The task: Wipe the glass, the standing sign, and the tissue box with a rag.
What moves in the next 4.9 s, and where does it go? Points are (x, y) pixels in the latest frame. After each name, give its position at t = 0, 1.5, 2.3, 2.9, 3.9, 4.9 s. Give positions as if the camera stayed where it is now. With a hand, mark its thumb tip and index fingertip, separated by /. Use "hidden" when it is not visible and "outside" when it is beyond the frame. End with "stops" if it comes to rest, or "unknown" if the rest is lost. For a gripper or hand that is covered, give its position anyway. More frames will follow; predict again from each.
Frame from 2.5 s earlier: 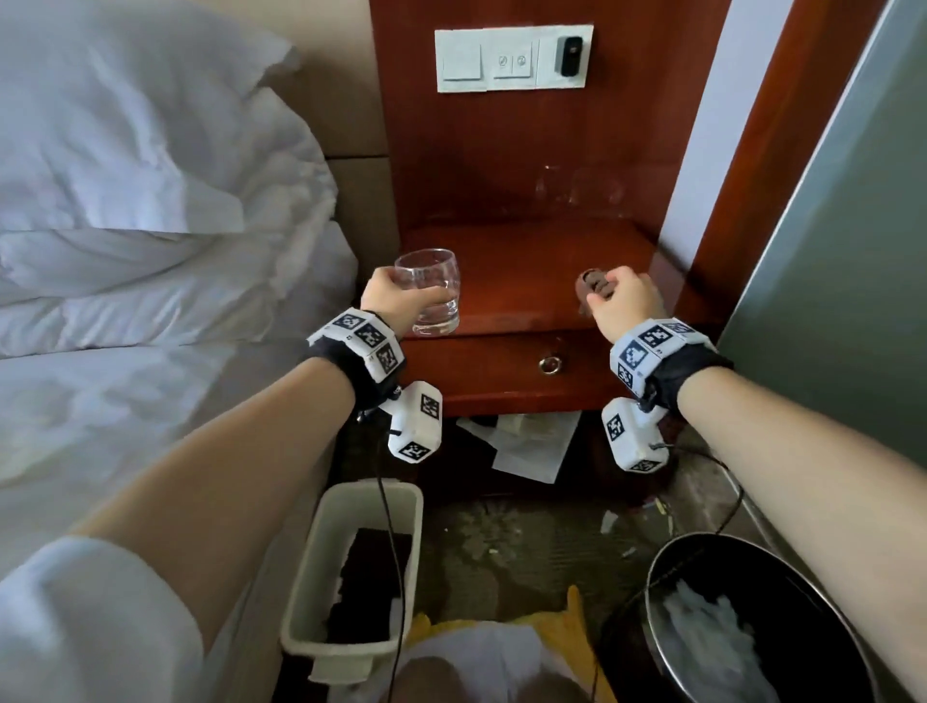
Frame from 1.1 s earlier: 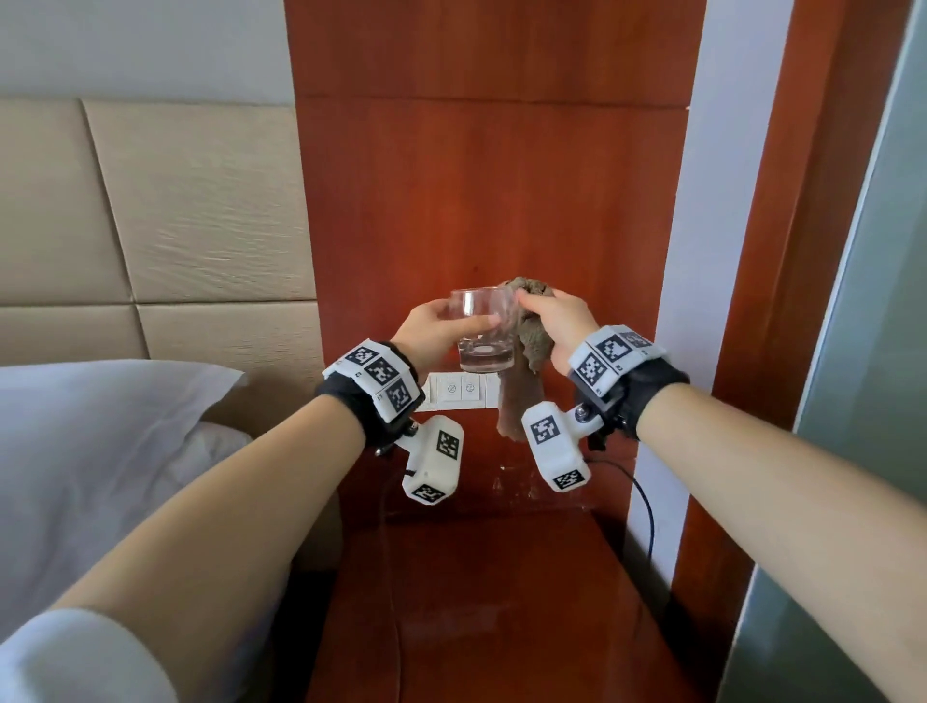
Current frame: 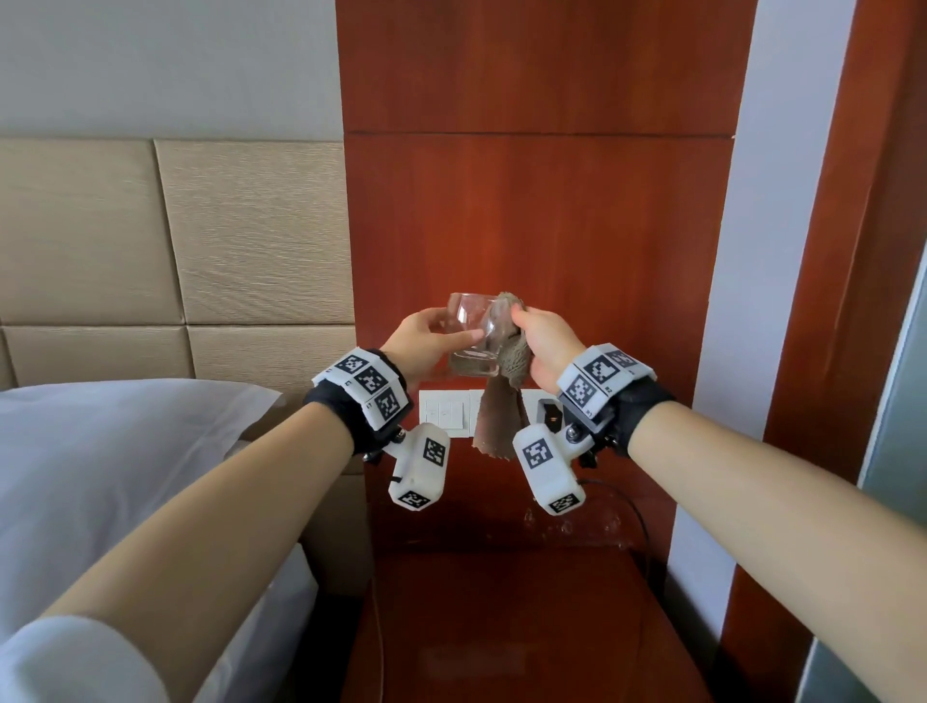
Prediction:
clear drinking glass: (474, 332) (485, 299) (484, 298) (495, 292) (472, 309) (100, 539)
brown rag: (505, 370) (511, 354) (509, 353) (528, 348) (518, 356) (242, 530)
left hand: (481, 337)/(469, 323) (472, 300)/(468, 278) (495, 303)/(482, 280) (492, 306)/(487, 266) (487, 323)/(457, 277) (155, 525)/(80, 490)
right hand: (506, 305)/(491, 311) (521, 270)/(506, 279) (521, 267)/(502, 273) (541, 261)/(521, 271) (522, 274)/(504, 292) (228, 436)/(213, 444)

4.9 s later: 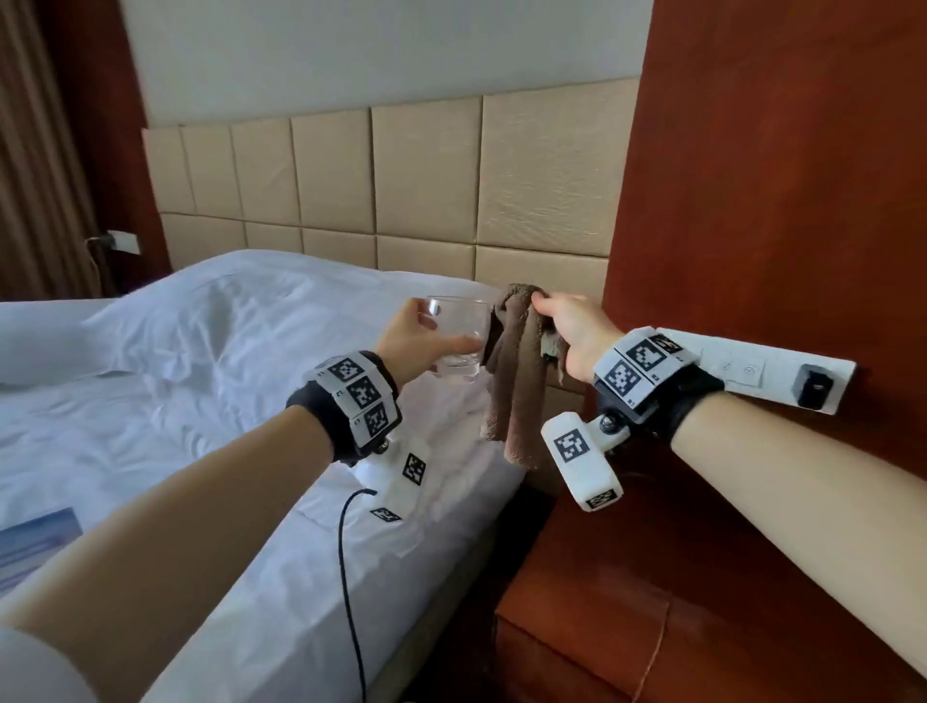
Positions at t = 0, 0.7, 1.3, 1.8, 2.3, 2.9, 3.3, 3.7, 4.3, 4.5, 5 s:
clear drinking glass: (458, 335) (191, 507) (179, 555) (172, 563) (172, 563) (172, 563) (172, 563) hidden hidden hidden hidden
brown rag: (519, 365) (290, 487) (294, 509) (257, 501) (231, 505) (260, 389) (417, 301) (567, 255) (669, 315) (663, 367) (667, 361)
acrylic standing sign: (32, 548) (32, 548) (32, 548) (32, 548) (37, 573) (93, 375) (322, 286) (496, 291) (608, 270) (620, 262) (616, 287)
left hand: (479, 340)/(442, 314) (226, 500)/(173, 481) (213, 561)/(149, 535) (103, 497)/(82, 448) (3, 540)/outside (77, 326)/(62, 309) (306, 239)/(295, 220) (485, 236)/(481, 226) (605, 205)/(602, 199) (620, 198)/(616, 191) (620, 217)/(619, 215)
right hand: (523, 301)/(512, 304) (284, 423)/(267, 434) (284, 450)/(272, 459) (247, 437)/(235, 446) (223, 444)/(206, 457) (252, 318)/(243, 332) (423, 233)/(412, 241) (577, 193)/(566, 198) (638, 237)/(637, 222) (638, 268)/(632, 252) (634, 254)/(635, 208)

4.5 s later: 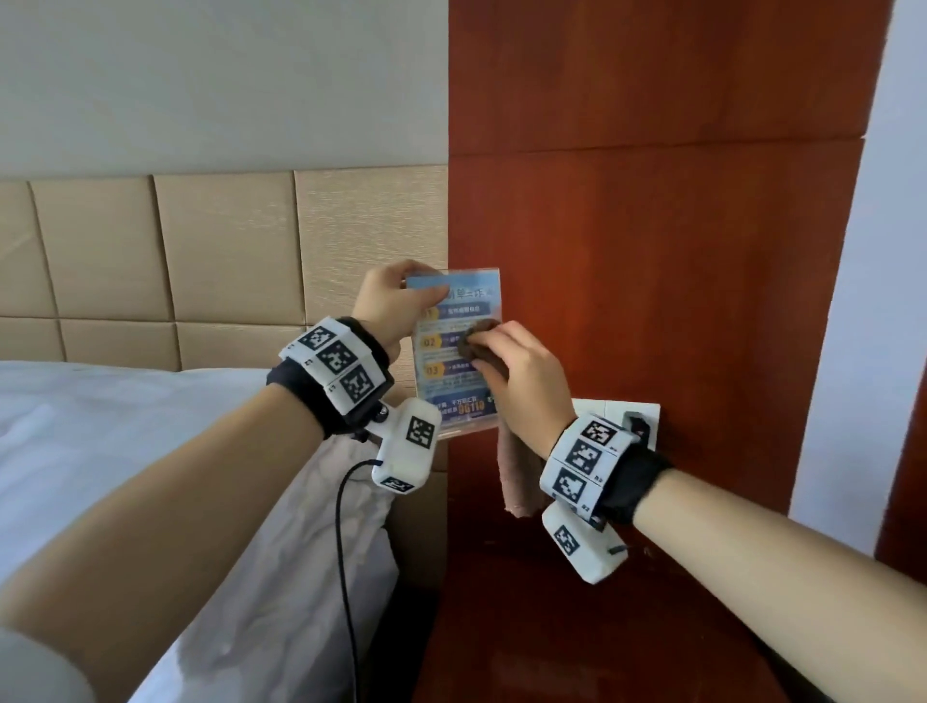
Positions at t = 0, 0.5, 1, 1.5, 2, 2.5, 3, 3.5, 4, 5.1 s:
brown rag: (517, 461) (520, 452) (492, 338) (479, 328) (486, 444) (454, 352) (485, 471) (467, 520) (533, 494) (514, 475)
acrylic standing sign: (456, 352) (455, 379) (447, 368) (456, 373) (441, 391) (447, 367) (435, 351) (456, 362) (449, 371) (504, 488)
left hand: (444, 286)/(439, 280) (448, 305)/(447, 305) (440, 295)/(443, 300) (425, 297)/(457, 313) (422, 290)/(464, 314) (423, 305)/(439, 310) (406, 286)/(426, 288) (430, 299)/(447, 298) (419, 305)/(438, 300) (503, 438)/(514, 460)
right hand: (474, 357)/(466, 341) (468, 343)/(461, 296) (466, 395)/(454, 350) (451, 378)/(435, 335) (451, 345)/(439, 303) (432, 402)/(409, 363) (467, 426)/(440, 415) (462, 447)/(440, 439) (525, 409)/(504, 401) (543, 430)/(529, 426)

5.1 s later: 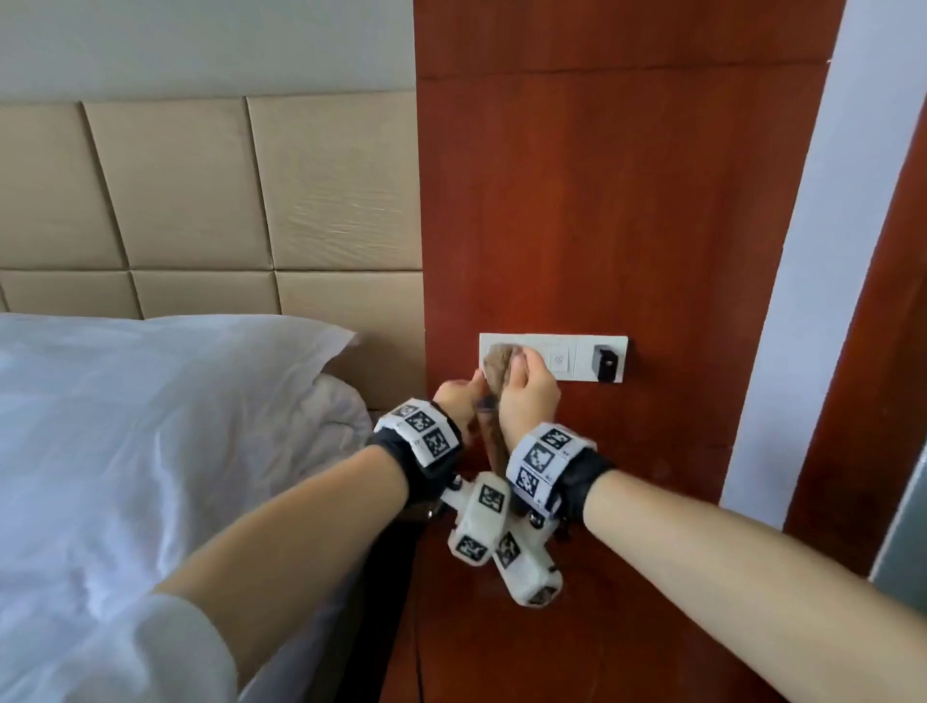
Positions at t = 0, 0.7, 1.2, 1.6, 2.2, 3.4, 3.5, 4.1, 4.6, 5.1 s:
brown rag: (494, 399) (540, 429) (547, 375) (543, 370) (557, 351) (490, 396) (504, 395) (475, 384) (494, 389) (470, 339)
acrylic standing sign: (485, 406) (511, 435) (484, 384) (473, 357) (491, 332) (446, 315) (447, 324) (431, 296) (441, 319) (428, 294)
left hand: (482, 367)/(493, 385) (509, 395)/(516, 370) (468, 306)/(486, 280) (460, 273)/(481, 247) (455, 299)/(462, 296) (427, 268)/(440, 268) (430, 279)/(443, 276) (398, 254)/(413, 251) (416, 272)/(434, 273) (388, 265)/(404, 268)
right hand: (521, 355)/(507, 353) (562, 345)/(550, 342) (549, 301)/(542, 316) (499, 304)/(500, 306) (515, 284)/(513, 285) (464, 305)/(452, 259) (472, 281)/(460, 237) (463, 330)/(438, 300) (443, 295)/(418, 264) (445, 362)/(417, 350)

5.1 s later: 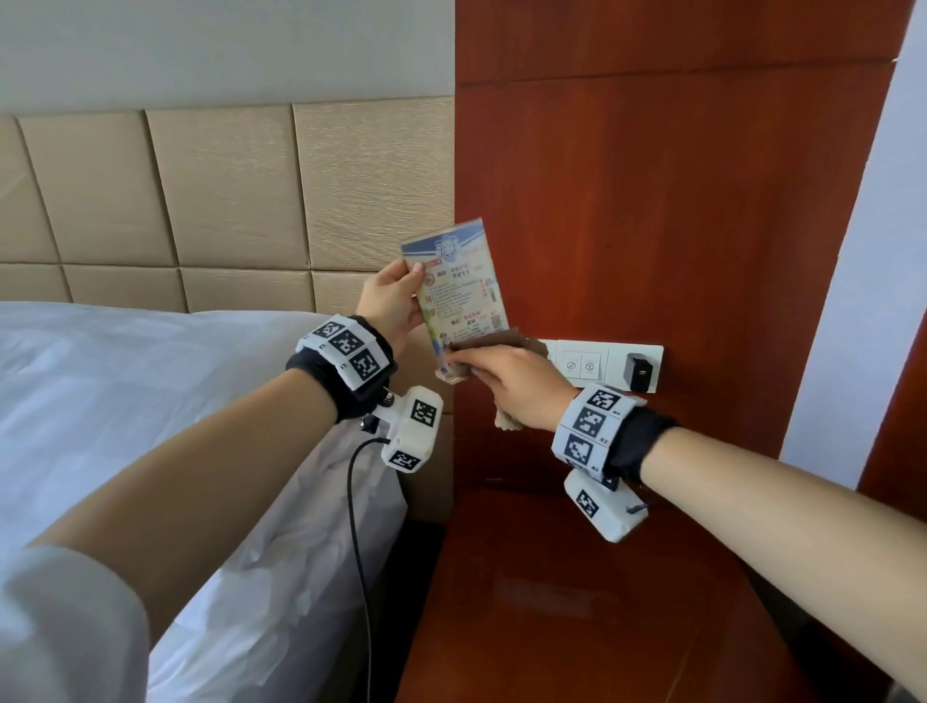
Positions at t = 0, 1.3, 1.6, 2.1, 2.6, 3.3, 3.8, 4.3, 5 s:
brown rag: (500, 342) (525, 460) (486, 479) (522, 431) (280, 477) outside outside outside outside
acrylic standing sign: (459, 296) (466, 317) (472, 327) (409, 329) (85, 384) outside outside outside outside
left hand: (421, 265)/(437, 269) (435, 274)/(452, 274) (446, 278)/(461, 288) (376, 278)/(391, 287) (32, 309)/(59, 322) outside outside outside unknown
right hand: (474, 365)/(446, 352) (502, 376)/(481, 364) (489, 392)/(458, 379) (498, 349)/(478, 350) (247, 363)/(213, 377) outside outside outside outside

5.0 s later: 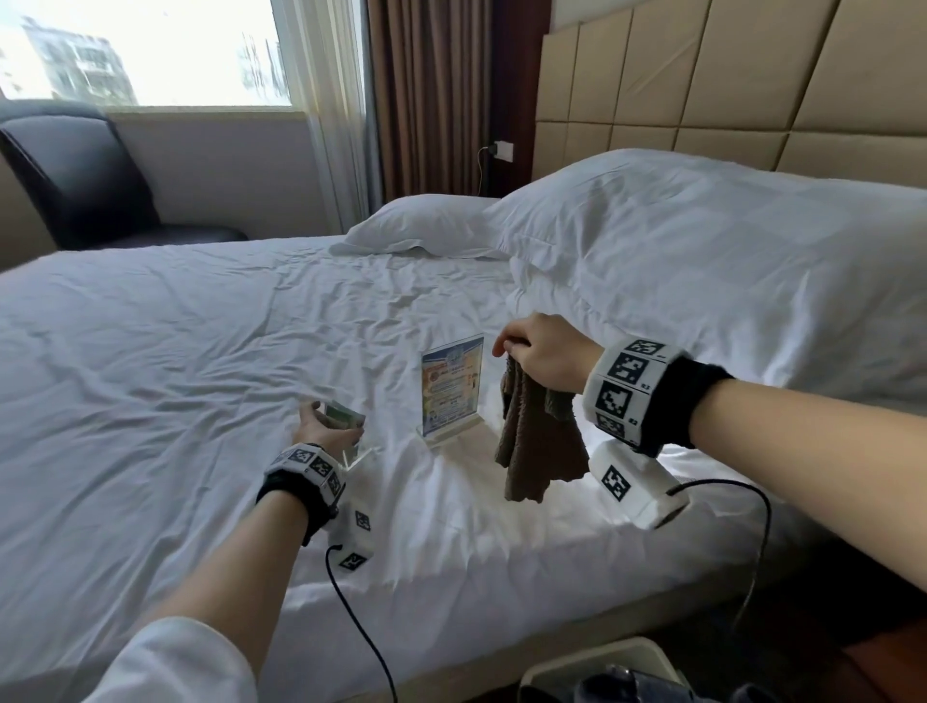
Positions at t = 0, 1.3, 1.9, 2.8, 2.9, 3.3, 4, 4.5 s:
brown rag: (539, 428) (574, 327) outside outside outside outside outside outside
clear box of green tissue packets: (340, 431) (435, 196) outside outside outside outside outside outside
left hand: (359, 435)/(316, 409) (440, 211)/(392, 170) outside outside outside outside outside outside
right hand: (509, 338)/(495, 351) (583, 197)/(558, 216) outside outside outside outside outside outside

